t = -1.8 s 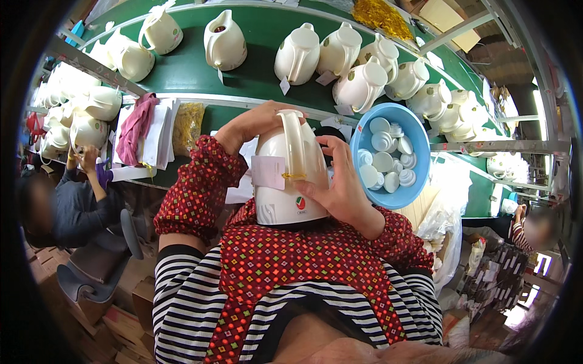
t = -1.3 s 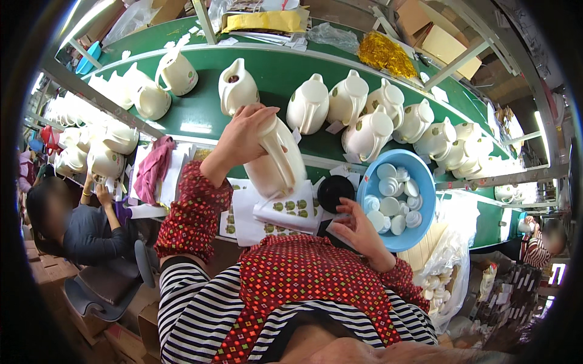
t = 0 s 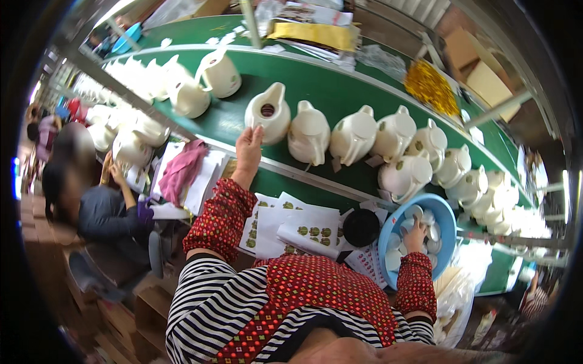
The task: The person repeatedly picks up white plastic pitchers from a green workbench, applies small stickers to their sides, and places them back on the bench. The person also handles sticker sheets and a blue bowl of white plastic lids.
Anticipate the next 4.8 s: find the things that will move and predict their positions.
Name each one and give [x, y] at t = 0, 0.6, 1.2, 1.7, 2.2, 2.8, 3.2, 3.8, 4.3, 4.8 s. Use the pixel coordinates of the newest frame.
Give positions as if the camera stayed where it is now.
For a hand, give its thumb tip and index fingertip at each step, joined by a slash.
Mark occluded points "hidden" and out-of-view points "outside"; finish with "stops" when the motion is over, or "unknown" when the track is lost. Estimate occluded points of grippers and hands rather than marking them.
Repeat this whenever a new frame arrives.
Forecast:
white plastic pitcher: [268, 116] [305, 201] [318, 227] [320, 224] [314, 223] [314, 221] stops
white plastic lid: hidden [415, 225] [389, 240] [332, 227] [316, 223] [319, 218] [317, 218] [322, 223] [320, 216] [318, 216]
left hand: [259, 128]/[262, 136] [289, 218]/[283, 224] [320, 244]/[316, 221] [325, 238]/[321, 217] [318, 240]/[308, 205] stops
right hand: [401, 231]/[415, 215] [400, 234]/[414, 221] [405, 231]/[385, 220] [331, 242]/[328, 210] [330, 232]/[307, 219] [326, 229]/[322, 196] [322, 232]/[323, 196] [330, 232]/[314, 204] [326, 227]/[323, 196] [322, 231]/[318, 198]

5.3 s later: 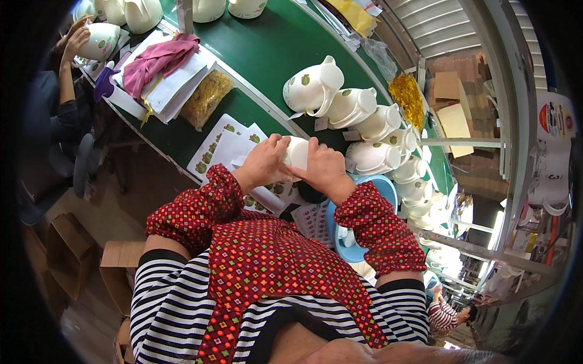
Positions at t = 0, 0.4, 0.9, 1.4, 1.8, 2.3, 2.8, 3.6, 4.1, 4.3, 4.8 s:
white plastic pitcher: [291, 158] [292, 157] [303, 163] [305, 153] [305, 153] [305, 153] [305, 153] [305, 153] [301, 153] [301, 150] [305, 173]
white plastic lid: [301, 154] [311, 151] [322, 159] [317, 153] [317, 153] [317, 153] [317, 153] [317, 153] [306, 150] [302, 141] [317, 128]
folded sheet of red stickers: [268, 199] [268, 199] [247, 179] [263, 178] [272, 176] [290, 191] [289, 192] [281, 191] [246, 170] [236, 172] [262, 172]
small red and green sticker: hidden hidden hidden hidden hidden hidden hidden hidden [336, 148] [335, 143] [371, 133]
left hand: [289, 179]/[289, 139] [295, 174]/[281, 163] [277, 202]/[286, 184] [239, 177]/[252, 172] [245, 191]/[258, 180] [275, 195]/[286, 166] [281, 193]/[285, 187] [270, 165]/[270, 177] [216, 135]/[225, 142] [220, 116]/[222, 127] [307, 116]/[314, 107]
right hand: [293, 171]/[309, 146] [296, 160]/[306, 139] [309, 164]/[323, 145] [286, 186]/[290, 165] [281, 205]/[282, 178] [306, 203]/[311, 184] [298, 205]/[310, 189] [292, 191]/[297, 184] [304, 180]/[338, 154] [302, 174]/[335, 149] [336, 171]/[364, 136]

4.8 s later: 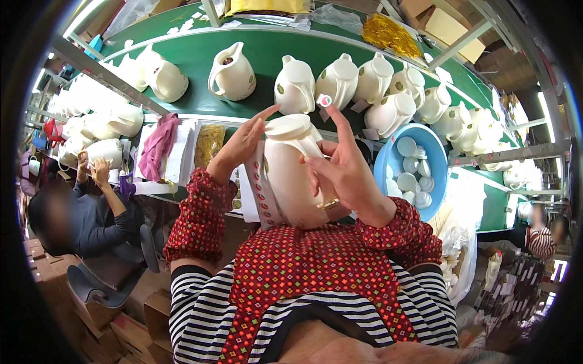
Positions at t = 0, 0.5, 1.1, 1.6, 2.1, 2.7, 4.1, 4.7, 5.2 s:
white plastic pitcher: [298, 171] [298, 182] [296, 184] [294, 183] [296, 186] [278, 164] [293, 51] stops
white plastic pitcher: [232, 74] [232, 74] [232, 74] [232, 74] [232, 74] [232, 74] [236, 78] [306, 158] [309, 165]
white plastic lid: [288, 126] [291, 138] [293, 138] [290, 138] [293, 138] [265, 126] [296, 34] stops
folded sheet of red stickers: [261, 189] [256, 198] [256, 200] [256, 200] [256, 199] [247, 194] [256, 169] stops
small red and green sticker: [324, 101] [326, 137] [315, 210] [314, 211] [311, 215] hidden hidden hidden hidden
left hand: [266, 125]/[280, 109] [281, 138]/[292, 142] [280, 136]/[292, 144] [278, 136]/[290, 144] [279, 137]/[290, 145] [261, 132]/[267, 121] [236, 83]/[223, 75] [296, 178]/[276, 150] [306, 183]/[289, 151]
right hand: [308, 157]/[326, 107] [328, 195]/[331, 143] [319, 212]/[321, 207] [315, 216]/[319, 207] [307, 209]/[321, 178] [286, 144]/[287, 156] [350, 67]/[347, 67] [391, 191]/[397, 170] [397, 175]/[414, 157]

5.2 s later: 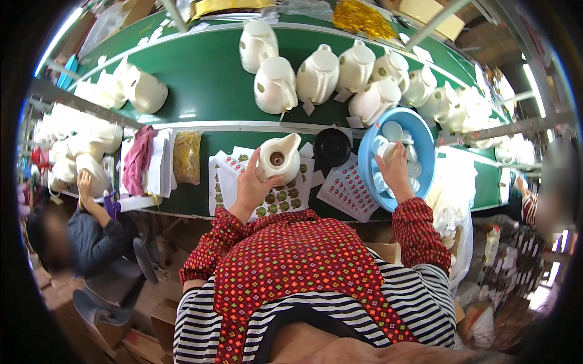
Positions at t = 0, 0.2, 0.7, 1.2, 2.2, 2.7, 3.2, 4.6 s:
white plastic pitcher: [278, 161] [278, 160] [266, 164] [261, 165] [259, 168] [259, 167] [263, 161] [218, 51]
white plastic lid: [387, 152] [318, 156] [249, 165] [255, 163] [246, 168] [255, 162] [254, 153] [208, 38]
left hand: [279, 179]/[258, 149] [282, 178]/[260, 146] [287, 178]/[267, 145] [287, 177]/[266, 144] [289, 176]/[265, 143] [288, 176]/[266, 145] [297, 160]/[269, 139] [215, 59]/[219, 61]
right hand: [375, 160]/[391, 141] [324, 167]/[333, 134] [292, 162]/[264, 157] [289, 170]/[278, 137] [292, 162]/[268, 160] [285, 171]/[278, 140] [280, 148]/[281, 126] [289, 171]/[294, 175]

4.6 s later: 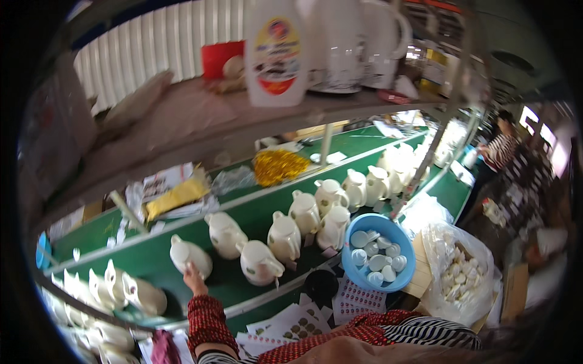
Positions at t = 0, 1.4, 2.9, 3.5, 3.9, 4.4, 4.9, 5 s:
folded sheet of red stickers: [264, 342] [264, 342] [264, 342] [268, 346] [283, 343] [300, 341] [297, 331] [300, 330]
small metal blade: hidden hidden [347, 324] [323, 337] [303, 335] [313, 326] [301, 319] [302, 317]
left hand: [187, 262]/[191, 262] [295, 337]/[295, 341] [287, 363]/[290, 362] [254, 345]/[232, 340] [258, 343]/[258, 344] [275, 349]/[266, 349] [300, 349]/[291, 331] [307, 347]/[297, 328]
right hand: [298, 324]/[303, 324] [394, 88]/[394, 88] [352, 332]/[341, 329] [319, 339]/[321, 341] [300, 347]/[303, 335] [313, 331]/[318, 328] [305, 322]/[308, 318] [304, 320]/[307, 314]

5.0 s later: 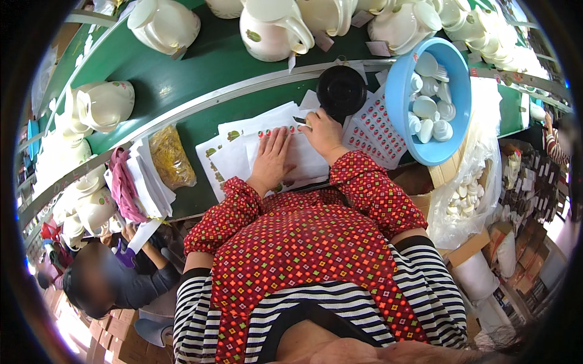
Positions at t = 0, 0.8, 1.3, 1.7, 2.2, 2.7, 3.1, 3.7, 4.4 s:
white plastic pitcher: [166, 25] [166, 25] [166, 25] [166, 25] [166, 25] [166, 25] [166, 25] [166, 25] [188, 19]
white plastic lid: [142, 14] [142, 14] [142, 14] [142, 14] [142, 14] [142, 14] [142, 14] [142, 14] [166, 3]
small metal blade: [301, 121] [319, 128] [325, 135] [325, 129] [323, 130] [321, 130] [321, 134] [338, 135] [352, 150]
small red and green sticker: hidden [311, 128] [311, 128] [311, 128] [311, 128] [311, 128] [316, 130] [327, 132] [340, 149]
round black dish: [342, 90] [328, 99] stops
left hand: [292, 166]/[289, 135] [301, 164]/[302, 135] [302, 163]/[310, 138] [305, 159]/[312, 136] [305, 159]/[314, 138] [305, 160]/[315, 138] [305, 160]/[314, 139] [294, 139]/[298, 113] [183, 18]/outside
right hand: [302, 127]/[309, 120] [326, 127]/[327, 121] [333, 139]/[333, 136] [334, 134]/[333, 128] [332, 132]/[332, 129] [318, 132]/[328, 130] [318, 135]/[327, 132] [330, 135]/[344, 138] [347, 149]/[355, 155]

